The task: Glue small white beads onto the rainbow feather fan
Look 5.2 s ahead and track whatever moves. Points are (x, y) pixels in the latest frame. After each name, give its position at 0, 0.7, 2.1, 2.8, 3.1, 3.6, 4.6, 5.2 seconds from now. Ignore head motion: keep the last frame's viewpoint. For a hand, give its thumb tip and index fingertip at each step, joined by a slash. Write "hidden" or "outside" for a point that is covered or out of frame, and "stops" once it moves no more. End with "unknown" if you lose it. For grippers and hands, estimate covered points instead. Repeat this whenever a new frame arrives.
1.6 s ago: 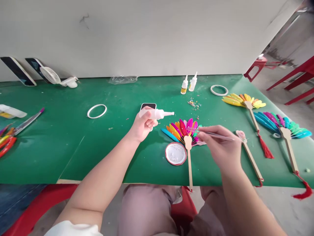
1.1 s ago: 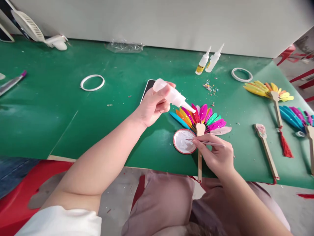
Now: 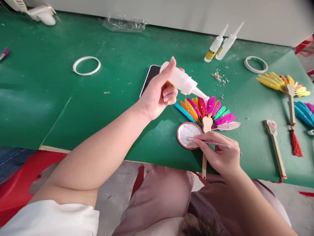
white glue bottle with long nozzle: (181, 79) (182, 89) stops
metal tweezers: (209, 142) (238, 120) (230, 120) stops
left hand: (174, 51)/(182, 75) (187, 61)/(178, 84) (187, 63)/(179, 86) (185, 62)/(178, 86) (186, 63)/(179, 87) (186, 64)/(179, 86) (185, 60)/(181, 86) (184, 62)/(181, 86)
right hand: (196, 139)/(195, 142) (233, 113)/(229, 118) (225, 113)/(224, 117) (226, 112)/(224, 118) (226, 112)/(223, 117) (224, 112)/(221, 118) stops

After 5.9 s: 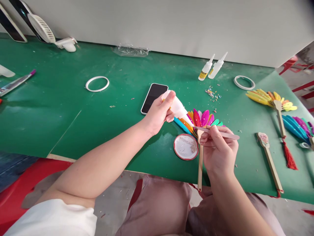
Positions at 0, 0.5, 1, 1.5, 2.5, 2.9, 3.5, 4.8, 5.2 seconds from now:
white glue bottle with long nozzle: (177, 107) (177, 107) (169, 98) (159, 85) (181, 101) (182, 104) (176, 96) (183, 102) (184, 102)
metal tweezers: (217, 132) (219, 133) (223, 132) (259, 135) (198, 123) (198, 123) (200, 127) (200, 139) (200, 140)
left hand: (175, 87)/(174, 104) (176, 88)/(175, 103) (166, 81)/(163, 97) (163, 88)/(158, 88) (178, 95)/(180, 102) (181, 99)/(181, 105) (179, 104)/(182, 101) (184, 108)/(188, 106) (183, 109)/(189, 106)
right hand: (212, 126)/(210, 129) (214, 126)/(213, 130) (220, 127)/(218, 130) (233, 126)/(235, 126) (185, 123)/(187, 125) (186, 123)/(188, 125) (188, 127)/(187, 126) (193, 136)/(187, 132) (193, 136)/(187, 132)

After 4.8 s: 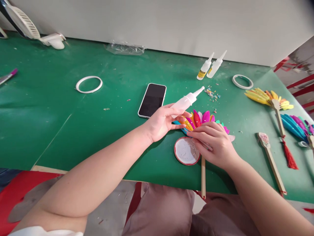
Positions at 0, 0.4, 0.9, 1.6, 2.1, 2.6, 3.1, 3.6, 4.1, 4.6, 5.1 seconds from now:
metal tweezers: (202, 142) (203, 143) (202, 143) (202, 143) (202, 143) (202, 144) (202, 143) (202, 143) (213, 135) (217, 135) (195, 139)
right hand: (195, 139)/(188, 135) (195, 139)/(189, 136) (195, 139)/(188, 136) (195, 139)/(188, 135) (195, 139)/(189, 136) (196, 139)/(189, 136) (195, 139)/(188, 135) (196, 139)/(189, 135) (207, 133)/(202, 128) (211, 131)/(205, 135) (190, 134)/(186, 130)

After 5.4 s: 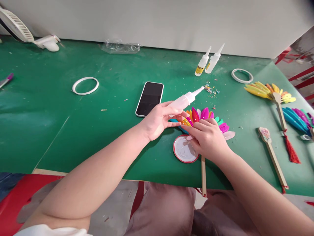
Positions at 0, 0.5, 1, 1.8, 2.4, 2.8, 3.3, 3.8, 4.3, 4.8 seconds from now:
metal tweezers: (193, 137) (194, 137) (193, 137) (194, 137) (194, 137) (194, 137) (194, 136) (193, 136) (193, 136) (218, 137)
right hand: (189, 132)/(183, 128) (190, 133)/(182, 128) (190, 133)/(183, 129) (191, 133)/(182, 129) (192, 134)/(185, 131) (191, 134)/(185, 131) (194, 134)/(187, 130) (193, 134)/(185, 130) (192, 133)/(185, 131) (211, 127)/(194, 119)

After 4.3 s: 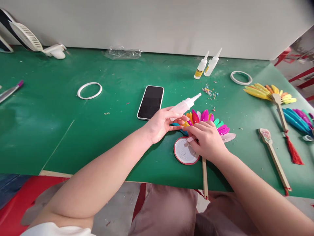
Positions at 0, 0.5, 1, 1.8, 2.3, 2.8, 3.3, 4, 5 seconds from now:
white glue bottle with long nozzle: (182, 108) (180, 103) (177, 96) (179, 97) (178, 97) (179, 98) (180, 98) (180, 98) (184, 99)
metal tweezers: (194, 138) (217, 139) (203, 153) (203, 155) (201, 152) (198, 155) (199, 155) (199, 155) (234, 151)
left hand: (184, 113)/(187, 113) (180, 110)/(185, 107) (173, 104)/(185, 98) (175, 106)/(189, 100) (172, 105)/(187, 99) (174, 107)/(189, 100) (175, 107)/(191, 101) (175, 107)/(190, 101) (179, 106)/(186, 104)
right hand: (193, 135)/(185, 133) (209, 129)/(193, 122) (191, 149)/(190, 143) (190, 148)/(189, 141) (193, 147)/(193, 138) (190, 149)/(186, 147) (189, 148)/(186, 147) (189, 147)/(185, 146) (211, 141)/(221, 132)

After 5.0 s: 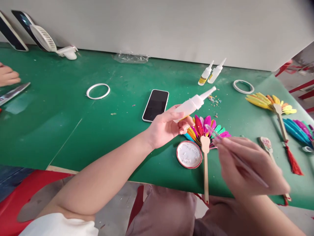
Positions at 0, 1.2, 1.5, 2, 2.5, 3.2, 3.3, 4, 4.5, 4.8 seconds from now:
white glue bottle with long nozzle: (190, 106) (178, 114) (172, 106) (175, 109) (175, 109) (176, 110) (175, 110) (175, 110) (174, 107) (170, 106)
metal tweezers: (236, 156) (224, 142) (226, 143) (224, 152) (219, 151) (217, 151) (217, 151) (217, 152) (225, 144) (222, 144)
left hand: (185, 112)/(192, 110) (190, 120)/(168, 115) (176, 94)/(165, 104) (175, 92)/(167, 105) (177, 93)/(168, 105) (177, 94)/(168, 106) (177, 94)/(168, 106) (177, 93)/(168, 106) (182, 102)/(164, 107) (183, 107)/(165, 110)
right hand: (214, 145)/(225, 138) (211, 139)/(212, 134) (212, 140)/(215, 135) (208, 146)/(212, 144) (206, 146)/(207, 144) (205, 147)/(206, 145) (204, 147)/(206, 145) (205, 146)/(205, 146) (212, 141)/(215, 137) (209, 141)/(211, 138)

